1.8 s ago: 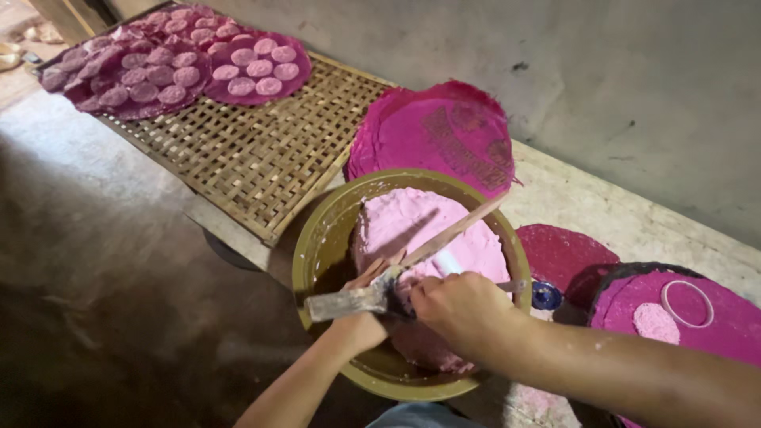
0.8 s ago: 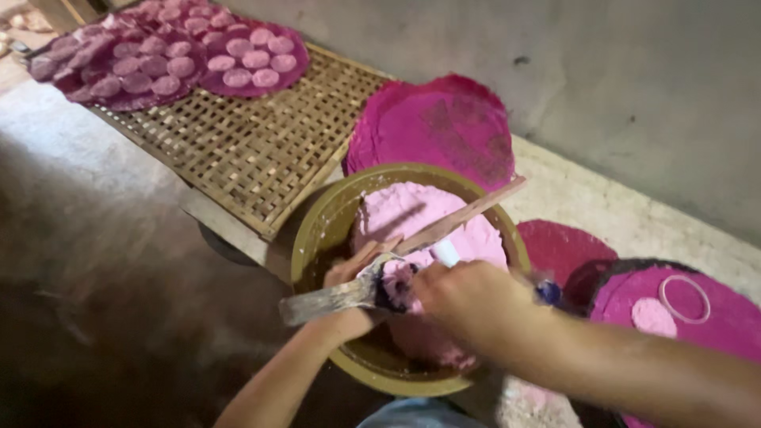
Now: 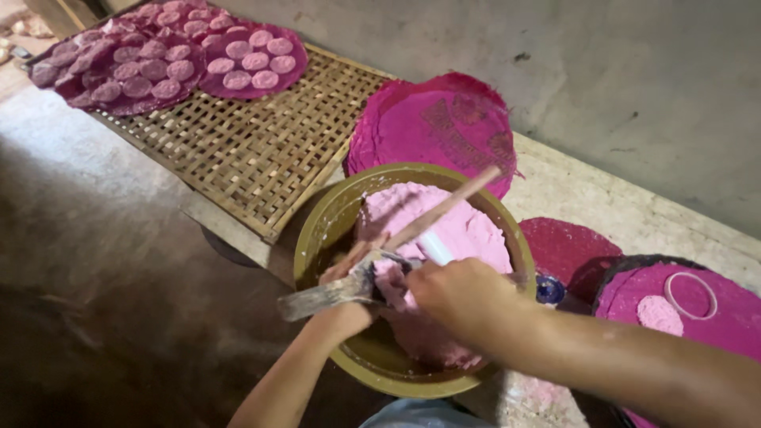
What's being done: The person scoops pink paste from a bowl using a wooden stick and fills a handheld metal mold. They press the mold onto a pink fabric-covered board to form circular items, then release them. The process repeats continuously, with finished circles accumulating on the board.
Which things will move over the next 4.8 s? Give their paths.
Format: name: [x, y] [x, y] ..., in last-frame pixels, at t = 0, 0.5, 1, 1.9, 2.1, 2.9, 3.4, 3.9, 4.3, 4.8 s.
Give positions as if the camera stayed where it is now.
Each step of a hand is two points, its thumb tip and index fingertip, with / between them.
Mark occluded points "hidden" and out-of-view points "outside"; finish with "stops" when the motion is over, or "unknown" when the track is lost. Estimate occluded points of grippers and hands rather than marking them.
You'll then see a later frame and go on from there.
wooden lever press with brass mold tube: [375, 276] [353, 238] [354, 217] outside outside outside outside outside [699, 406] [698, 346]
flat wooden scraping stick: [470, 283] [436, 326] [456, 328] [449, 279] stops
thin pale pink ring: [691, 295] [691, 295] [691, 295] [691, 295] [691, 295] [691, 295] [691, 295] [619, 353] stops
round black board covered with pink fabric: [692, 342] [692, 342] [692, 342] [692, 342] [692, 342] [668, 391] [676, 380] [699, 374] stops
left hand: [386, 278]/[382, 228] [365, 241]/[337, 194] [357, 229]/[341, 182] outside outside [576, 297]/[580, 279] [577, 357]/[551, 316] [613, 385]/[613, 311] [658, 274]/[670, 275] [601, 250]/[619, 252]
right hand: [425, 299]/[421, 280] [434, 321]/[411, 284] [448, 311]/[428, 275] outside outside outside outside outside outside outside

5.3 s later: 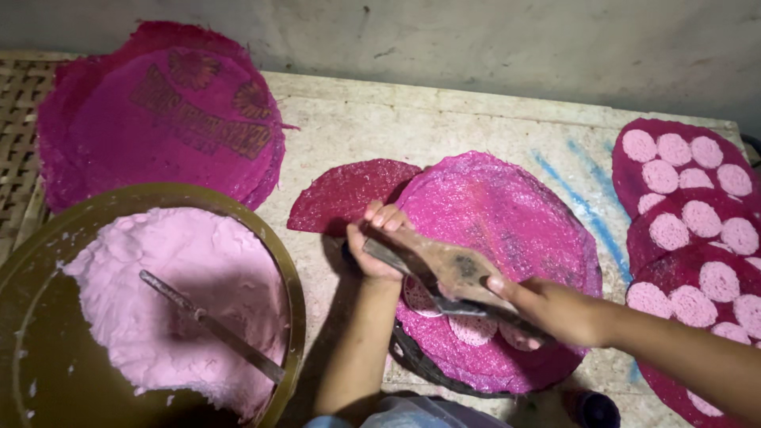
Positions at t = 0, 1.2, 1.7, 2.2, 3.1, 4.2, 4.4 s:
wooden lever press with brass mold tube: [458, 276] [454, 260] [533, 267] [608, 289] [454, 218] [449, 219] [446, 207]
thin pale pink ring: [424, 295] [424, 295] [432, 293] [439, 267] [437, 238] stops
left hand: [349, 228]/[368, 220] [357, 199]/[375, 202] [434, 316]/[415, 249] [441, 296]/[424, 233] [347, 155]/[372, 168] [361, 167]/[375, 178] [361, 152]/[376, 165]
right hand: [490, 275]/[517, 337] [487, 272]/[502, 302] [588, 334]/[528, 299] [650, 345]/[572, 308] [488, 219]/[501, 260] [481, 217]/[502, 255] [482, 208]/[491, 232]

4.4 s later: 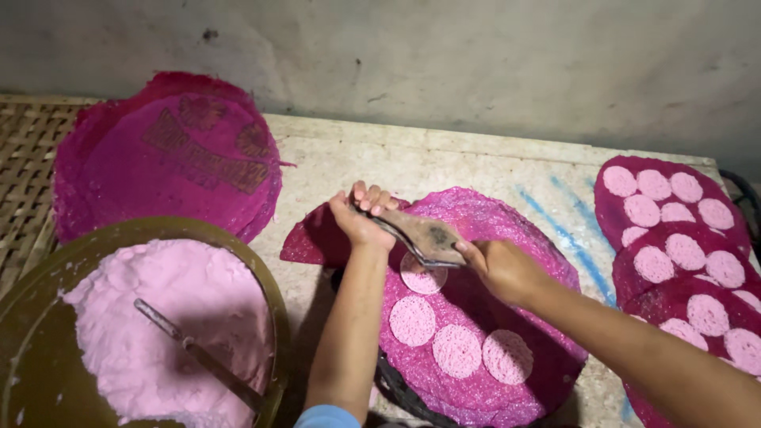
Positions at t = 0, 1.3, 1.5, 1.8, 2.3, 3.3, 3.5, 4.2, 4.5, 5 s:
wooden lever press with brass mold tube: [428, 240] [553, 271] [588, 301] [625, 331] [626, 327] outside outside [11, 409] outside [6, 409]
flat wooden scraping stick: [200, 353] [200, 353] [200, 353] [200, 353] [200, 353] [200, 353] [200, 353] [232, 346] [240, 369] [263, 409]
thin pale pink ring: [423, 271] [432, 270] [431, 269] [434, 270] [430, 264] [422, 250] stops
left hand: [347, 192]/[361, 203] [421, 288]/[421, 257] [437, 291]/[416, 238] [438, 291]/[413, 241] [518, 287]/[501, 202] outside outside [45, 400]/[27, 389] [23, 413]/outside [34, 397]/outside
right hand: [460, 241]/[473, 264] [584, 310]/[535, 324] [617, 342]/[560, 353] [656, 374]/[592, 367] [633, 364]/[595, 366] outside [267, 398]/[238, 397] [237, 347]/[208, 348] [217, 390]/[175, 383] [254, 418]/[259, 417]

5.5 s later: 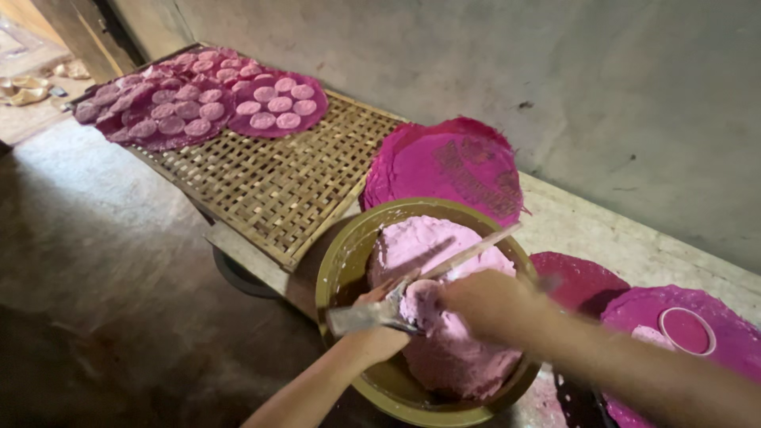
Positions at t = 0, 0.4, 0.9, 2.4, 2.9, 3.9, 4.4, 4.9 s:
wooden lever press with brass mold tube: [410, 304] [378, 293] [400, 304] [361, 256] [389, 244] [591, 412] outside outside
flat wooden scraping stick: [493, 292] [460, 297] [470, 309] [454, 265] [473, 282] [470, 340] [468, 371] [468, 371]
round black board covered with pink fabric: [696, 369] [696, 369] [696, 369] [696, 369] [696, 369] [696, 369] [696, 369] [672, 411]
left hand: [427, 331]/[421, 288] [391, 298]/[384, 261] [400, 305]/[409, 263] [380, 260]/[369, 234] [394, 251]/[384, 202] outside/[563, 406] outside [623, 309]/[607, 292]
right hand: [475, 321]/[462, 310] [514, 316]/[494, 303] [451, 326]/[442, 307] [485, 282]/[473, 266] [460, 285]/[445, 267] outside/[721, 319] outside outside

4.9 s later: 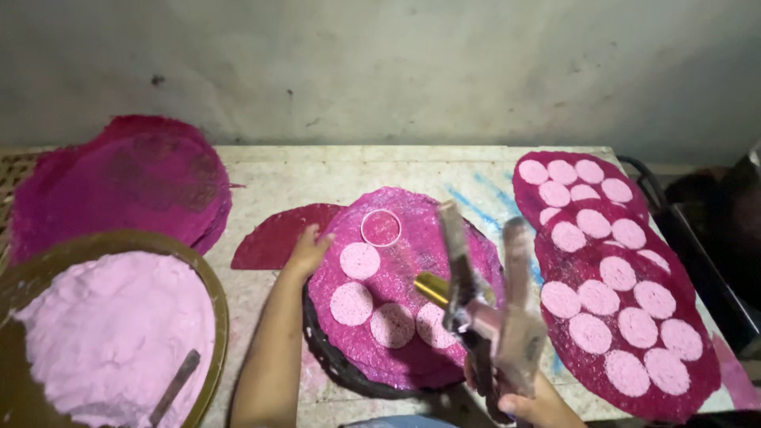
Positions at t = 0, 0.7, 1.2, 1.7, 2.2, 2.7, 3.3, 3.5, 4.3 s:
wooden lever press with brass mold tube: [490, 321] [462, 303] [361, 314] [358, 267] [366, 267] [346, 273] [360, 264] [350, 265] [545, 302]
thin pale pink ring: [380, 227] [380, 227] [380, 227] [380, 227] [380, 227] [380, 227] [380, 227] [380, 227] [380, 289]
round black board covered with pink fabric: [402, 291] [413, 303] stops
left hand: [334, 235]/[325, 225] [335, 339]/[310, 307] [254, 235]/[313, 210] [267, 227]/[281, 224] [285, 236]/[300, 230] [261, 230]/[279, 230] [280, 219]/[291, 219] [269, 212]/[289, 212] [375, 315]/[370, 258]
right hand: [505, 405]/[482, 346] [465, 370]/[455, 321] [431, 328]/[404, 365] [399, 269]/[416, 313] [395, 267]/[423, 309] [379, 279]/[394, 308] [387, 269]/[401, 297] [382, 276]/[385, 290] [573, 348]/[528, 315]

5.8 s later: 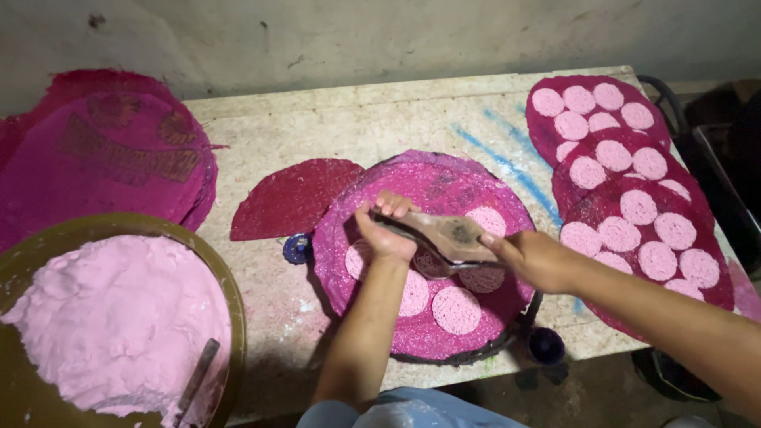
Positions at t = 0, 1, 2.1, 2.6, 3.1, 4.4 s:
wooden lever press with brass mold tube: [449, 240] [447, 233] [562, 247] [614, 273] [612, 252] outside
thin pale pink ring: [434, 258] [434, 258] [447, 252] [449, 249] [430, 210] [216, 393]
left hand: [365, 198]/[380, 207] [363, 183]/[377, 194] [425, 268]/[433, 238] [449, 277]/[433, 217] [442, 236]/[408, 177] outside
right hand: [485, 236]/[510, 274] [482, 232]/[497, 260] [595, 280]/[550, 295] [635, 306]/[586, 305] [634, 290]/[587, 283] outside

